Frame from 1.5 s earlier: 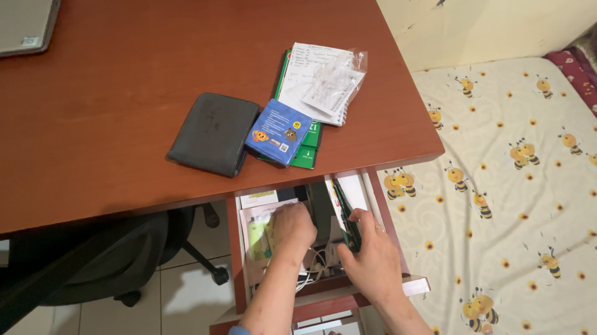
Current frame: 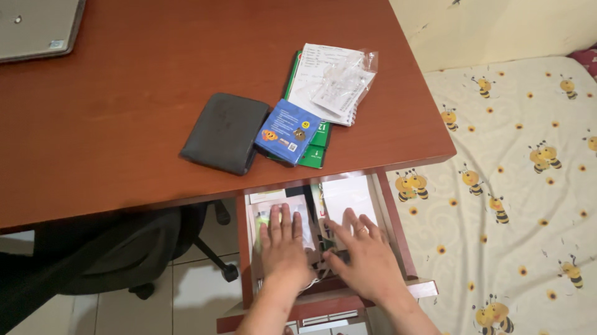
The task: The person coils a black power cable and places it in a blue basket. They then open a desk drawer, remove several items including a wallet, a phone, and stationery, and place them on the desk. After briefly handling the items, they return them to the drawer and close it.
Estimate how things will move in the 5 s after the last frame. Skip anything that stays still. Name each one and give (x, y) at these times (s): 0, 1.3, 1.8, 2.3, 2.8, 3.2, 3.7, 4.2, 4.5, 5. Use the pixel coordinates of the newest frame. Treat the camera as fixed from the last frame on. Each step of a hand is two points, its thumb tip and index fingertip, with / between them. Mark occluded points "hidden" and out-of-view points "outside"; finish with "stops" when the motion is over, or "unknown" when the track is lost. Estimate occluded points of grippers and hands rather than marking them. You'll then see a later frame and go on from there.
small blue box: (287, 132) (287, 132) (287, 132) (318, 137) (324, 215) (352, 219) (359, 250) (374, 275) stops
white spiral notepad: (324, 83) (324, 83) (324, 83) (324, 83) (324, 83) (324, 83) (309, 82) (332, 128) (353, 182) (340, 232)
clear plastic bag with paper slips: (344, 87) (344, 87) (344, 87) (343, 90) (324, 82) (331, 85) (328, 99) (364, 140) (384, 194) (373, 227)
left hand: (314, 277)/(295, 212) (295, 216)/(292, 213) (313, 144)/(272, 107) (343, 158)/(304, 129) (325, 203)/(315, 192) (355, 219)/(338, 201) (358, 246)/(341, 221) (313, 166)/(296, 158) (302, 191)/(281, 193) (323, 225)/(313, 214)
right hand: (328, 255)/(327, 215) (341, 208)/(341, 194) (355, 133)/(372, 106) (351, 125)/(353, 114) (334, 113)/(353, 80) (335, 97)/(368, 56) (340, 96)/(358, 85) (384, 128)/(395, 125) (399, 177)/(410, 172) (388, 217)/(393, 205)

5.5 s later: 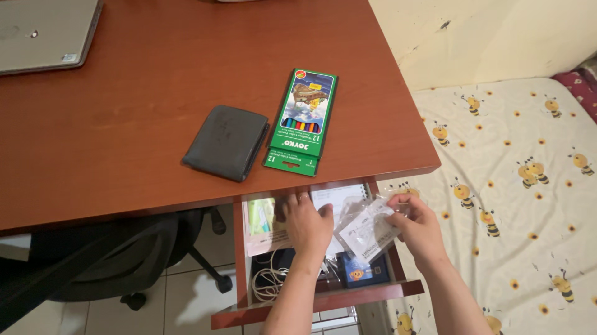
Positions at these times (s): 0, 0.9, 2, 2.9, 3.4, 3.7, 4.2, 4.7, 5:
white spiral notepad: (338, 207) (349, 212) (349, 212) (349, 212) (349, 212) (349, 212) hidden hidden hidden
clear plastic bag with paper slips: (368, 231) (354, 216) (347, 217) hidden hidden hidden hidden hidden hidden
green colored pencil box: (302, 121) (302, 121) (312, 124) (344, 209) (341, 266) (354, 249) (360, 238) (366, 223) (366, 223)
dark gray wallet: (226, 142) (226, 142) (226, 142) (226, 142) (226, 142) (226, 142) (226, 142) (262, 140) (286, 183)
left hand: (328, 205)/(305, 191) (356, 251)/(341, 202) (326, 208)/(316, 158) (357, 277)/(340, 247) (329, 272)/(327, 252) (339, 238)/(338, 230) (325, 210)/(313, 192) (278, 176)/(228, 121) (310, 217)/(251, 170)
right hand: (389, 218)/(390, 206) (387, 215)/(388, 198) (365, 201)/(366, 188) (367, 246)/(358, 238) (380, 299)/(368, 290) (379, 269)/(377, 256) (382, 242)/(389, 228) (347, 231)/(345, 222) (322, 216)/(312, 204)

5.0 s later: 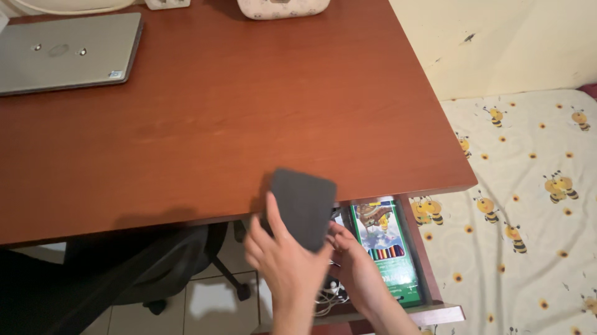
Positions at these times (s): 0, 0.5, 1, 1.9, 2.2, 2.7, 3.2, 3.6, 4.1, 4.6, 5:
dark gray wallet: (301, 208) (312, 241) (312, 250) hidden hidden hidden hidden hidden hidden hidden hidden
wooden desk drawer: (343, 265) (343, 265) (343, 265) (318, 218) hidden hidden hidden hidden hidden hidden hidden
left hand: (326, 240)/(266, 197) (346, 267)/(276, 228) (343, 322)/(322, 288) (334, 257)/(321, 235) (332, 248)/(321, 221) (325, 234)/(325, 224) (375, 271)/(370, 239) (562, 312)/(568, 259) unknown
right hand: (338, 238)/(327, 226) (339, 234)/(342, 224) (340, 264)/(338, 256) (351, 256)/(349, 239) (338, 241)/(342, 223) (334, 219)/(333, 213) (378, 268)/(387, 233) outside unknown

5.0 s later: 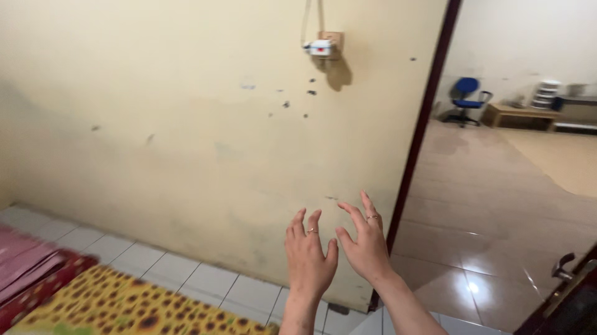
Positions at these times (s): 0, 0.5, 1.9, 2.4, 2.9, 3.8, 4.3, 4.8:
left hand: (332, 240)/(317, 211) (350, 134)/(343, 113) (375, 41)/(361, 31) (371, 61)/(358, 46) (336, 117)/(323, 106) (231, 156)/(215, 150) (196, 159)/(178, 150) (140, 163)/(120, 153)
right hand: (337, 230)/(340, 206) (349, 123)/(353, 109) (371, 44)/(370, 26) (362, 65)/(361, 48) (332, 112)/(326, 98) (235, 147)/(224, 135) (199, 150)/(189, 136) (146, 147)/(136, 130)

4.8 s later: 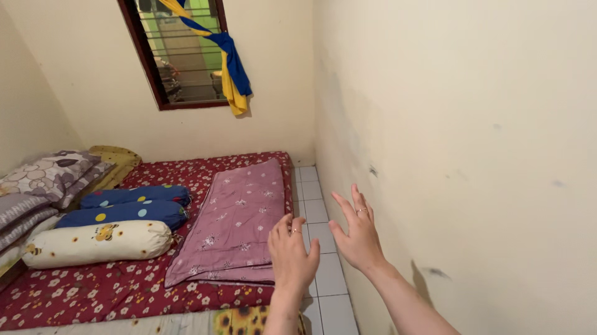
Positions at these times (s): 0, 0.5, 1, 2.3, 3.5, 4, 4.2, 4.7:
blue and yellow curtain: (229, 56) (229, 56) (229, 56) (229, 56) (229, 56) (230, 44) (234, 40) (230, 51)
left hand: (314, 241)/(301, 220) (296, 180)/(285, 163) (300, 142)/(290, 130) (286, 91)/(279, 84) (254, 58)/(243, 50) (242, 56)/(237, 56) (240, 48)/(237, 48) (240, 74)/(228, 76)
right hand: (333, 224)/(335, 194) (309, 169)/(310, 152) (301, 125)/(300, 115) (288, 81)/(287, 74) (254, 57)/(252, 50) (246, 54)/(246, 48) (243, 45)/(240, 44) (241, 58)/(239, 55)

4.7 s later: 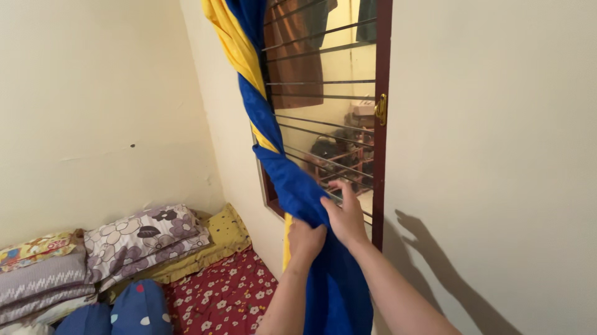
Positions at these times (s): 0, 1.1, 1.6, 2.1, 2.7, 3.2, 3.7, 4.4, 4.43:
blue and yellow curtain: (289, 177) (278, 164) (278, 164) (278, 164) (278, 164) (278, 164) (278, 164) hidden hidden
left hand: (323, 224)/(299, 214) (323, 245)/(296, 214) (321, 239)/(293, 216) (320, 237)/(290, 216) (321, 251)/(290, 226) (258, 294)/(227, 275) outside unknown
right hand: (323, 198)/(330, 185) (321, 229)/(328, 208) (321, 228)/(327, 207) (313, 230)/(324, 202) (311, 245)/(318, 218) (248, 283)/(251, 255) outside unknown

